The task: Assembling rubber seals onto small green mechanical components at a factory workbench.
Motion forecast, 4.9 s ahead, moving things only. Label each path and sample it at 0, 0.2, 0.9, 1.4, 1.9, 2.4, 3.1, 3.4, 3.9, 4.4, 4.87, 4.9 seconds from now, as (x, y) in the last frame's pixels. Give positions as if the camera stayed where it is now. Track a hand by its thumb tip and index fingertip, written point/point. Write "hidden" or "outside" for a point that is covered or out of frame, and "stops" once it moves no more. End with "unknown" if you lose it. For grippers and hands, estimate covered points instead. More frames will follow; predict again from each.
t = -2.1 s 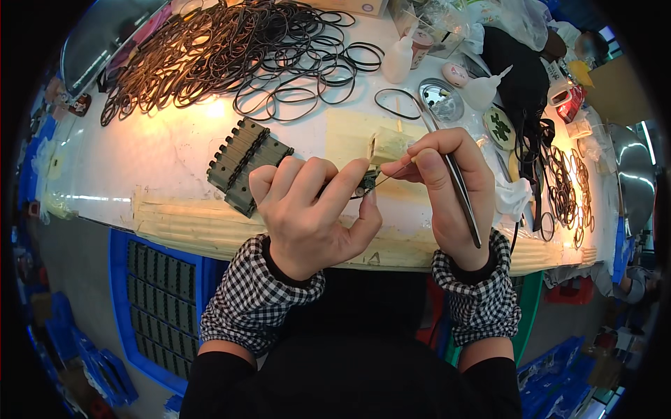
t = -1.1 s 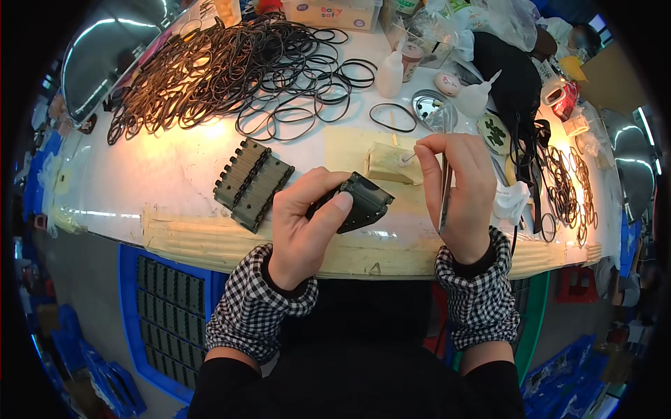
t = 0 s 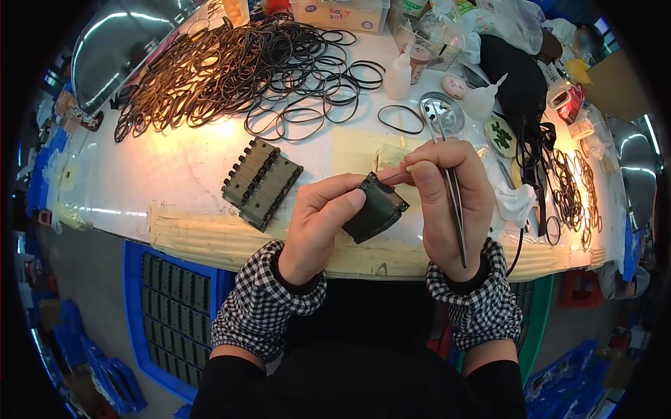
green toy tank chassis with tracks: (372, 208) (368, 203) (361, 183) (363, 184) (347, 179) (359, 186) (365, 195) (371, 200) (361, 198) (367, 225) (387, 232) (378, 225)
metal tweezers: (452, 189) (476, 182) (470, 178) (461, 180) (450, 174) (435, 191) (429, 202) (434, 199) (489, 204) (460, 255) (507, 255) (513, 250)
thin glue applicator needle: (396, 175) (418, 161) (414, 170) (407, 170) (417, 157) (411, 153) stops
left hand: (355, 194)/(383, 184) (346, 192)/(372, 179) (366, 194)/(358, 163) (367, 196)/(361, 162) (353, 188)/(350, 161) (361, 200)/(362, 169) (368, 203)/(374, 177) (366, 207)/(380, 176) (363, 203)/(374, 169) (342, 215)/(357, 197) (372, 254)/(381, 219) (368, 251)/(379, 214)
right hand: (416, 166)/(411, 161) (444, 149)/(437, 149) (441, 157)/(435, 151) (428, 157)/(427, 155) (430, 152)/(434, 147) (403, 175)/(404, 150) (395, 196)/(395, 170) (394, 200)/(394, 176) (438, 183)/(446, 162) (400, 260)/(436, 252) (447, 250)/(469, 231) (451, 247)/(471, 228)

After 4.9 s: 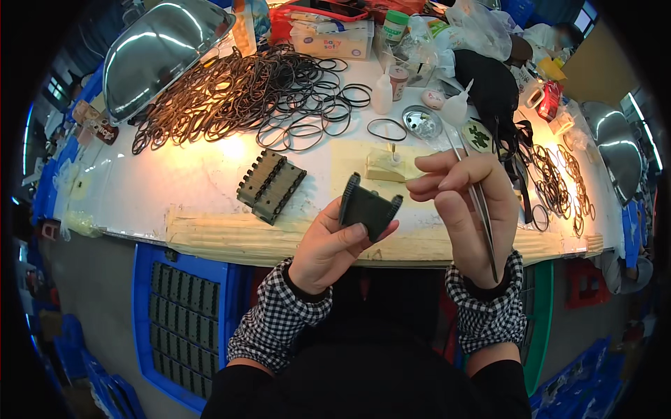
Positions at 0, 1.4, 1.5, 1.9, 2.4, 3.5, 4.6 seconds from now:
green toy tank chassis with tracks: (369, 208) (344, 173) (345, 173) (346, 183) (347, 186) (347, 186) hidden
metal tweezers: (475, 201) (435, 177) (422, 168) (456, 159) (446, 163) (435, 167) (420, 172)
thin glue applicator needle: (393, 151) (393, 151) (393, 151) (405, 144) (396, 154) (393, 159) (379, 163)
left hand: (363, 231)/(370, 200) (326, 188)/(327, 175) (327, 188)/(328, 176) (332, 195)/(330, 186) stops
right hand: (422, 204)/(437, 188) (408, 156)/(414, 140) (398, 154)/(402, 139) (425, 138)/(425, 137) (418, 141)/(413, 142) (414, 152)/(405, 152) (388, 161)/(388, 156)

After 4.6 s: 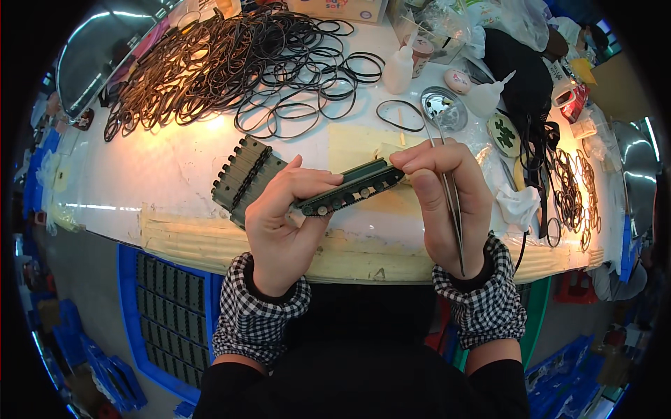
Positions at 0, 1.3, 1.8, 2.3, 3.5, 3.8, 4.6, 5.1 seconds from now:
green toy tank chassis with tracks: hidden (341, 186) (339, 176) (338, 181) (283, 191) (319, 197) (324, 221) (322, 210)
metal tweezers: (449, 194) (425, 197) (477, 180) (425, 195) (481, 187) (514, 205) (461, 226) (489, 208)
thin glue applicator needle: (398, 182) (367, 192) (431, 149) (359, 200) (435, 150) (454, 177) (395, 217) (430, 176)
right hand: (408, 173)/(408, 165) (377, 182)/(384, 175) (445, 144)/(454, 144) (379, 185)/(385, 177) (455, 148)/(463, 147) (489, 167)/(480, 160) (421, 196)/(418, 191) (452, 165)/(453, 165)

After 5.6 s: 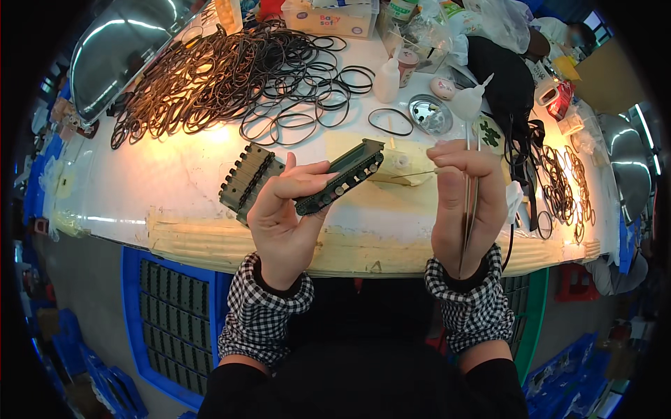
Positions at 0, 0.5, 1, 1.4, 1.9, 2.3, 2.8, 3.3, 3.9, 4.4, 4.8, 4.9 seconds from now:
green toy tank chassis with tracks: (341, 177) (344, 179) (342, 178) (343, 179) (344, 179) (339, 176) (339, 178) (339, 178) (335, 184) (331, 189) stops
metal tweezers: (470, 194) (453, 189) (440, 185) (419, 199) (419, 199) (442, 188) (399, 197) (403, 200) (381, 199) stops
thin glue applicator needle: (417, 174) (413, 165) (410, 158) (360, 197) (360, 196) (411, 159) (345, 200) (348, 197) (329, 203) (334, 198) stops

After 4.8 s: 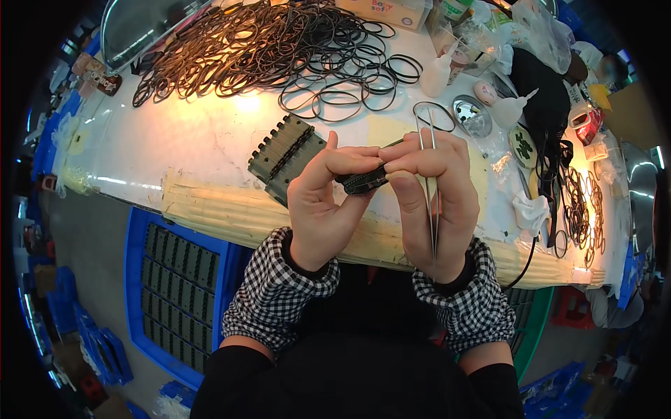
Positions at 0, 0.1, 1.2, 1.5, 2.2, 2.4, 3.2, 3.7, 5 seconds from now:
green toy tank chassis with tracks: (372, 174) (373, 175) (386, 180) (403, 204) (399, 223) (404, 229) (440, 259) (476, 296) hidden
metal tweezers: (431, 189) (432, 190) (489, 187) (496, 215) (583, 351) (595, 390) (497, 290) (495, 313) (486, 382)
thin glue applicator needle: (380, 181) (380, 181) (445, 144) stops
left hand: (372, 186)/(374, 171) (375, 185)/(374, 171) (359, 195)/(352, 172) (387, 224)/(378, 201) (382, 240)/(371, 229) (388, 244)/(371, 233) (421, 273)/(418, 260) (452, 289)/(476, 274) (451, 313)/(453, 293)
right hand: (380, 172)/(391, 167) (383, 173)/(391, 167) (457, 167)/(472, 157) (432, 239)/(476, 206) outside outside (459, 288)/(488, 240) (445, 326)/(472, 262) (492, 383)/(500, 379)

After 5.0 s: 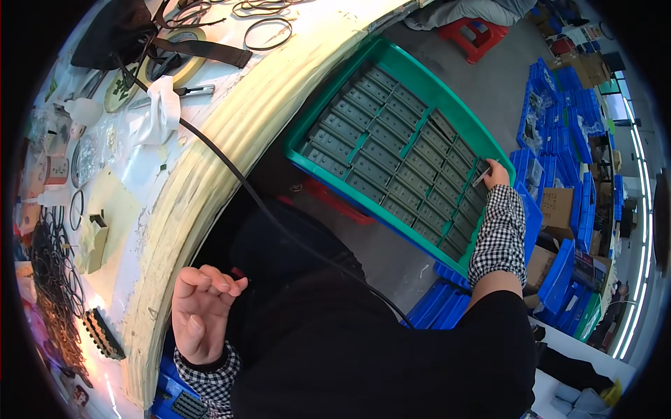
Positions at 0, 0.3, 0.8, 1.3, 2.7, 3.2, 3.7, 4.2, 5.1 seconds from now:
metal tweezers: (481, 177) (508, 192) (504, 165) (479, 81) (285, 80) (300, 86) (98, 175) (79, 222) (218, 71)
thin glue applicator needle: (99, 219) (99, 219) (99, 219) (99, 219) (99, 219) (99, 219) (99, 219) (92, 221) (197, 82)
left hand: (194, 325)/(207, 278) (209, 307)/(221, 271) (231, 289)/(240, 267) (120, 360)/(106, 365) (114, 341)/(104, 345) (129, 341)/(116, 339) (133, 335)/(112, 335) (147, 307)/(126, 307) (150, 139)/(149, 132)
right hand: (487, 173)/(489, 160) (509, 186)/(511, 195) (513, 194)/(509, 203) (469, 40)/(451, 33) (245, 52)/(248, 62) (269, 50)/(270, 58) (89, 179)/(76, 177) (65, 234)/(60, 224) (166, 58)/(174, 65)

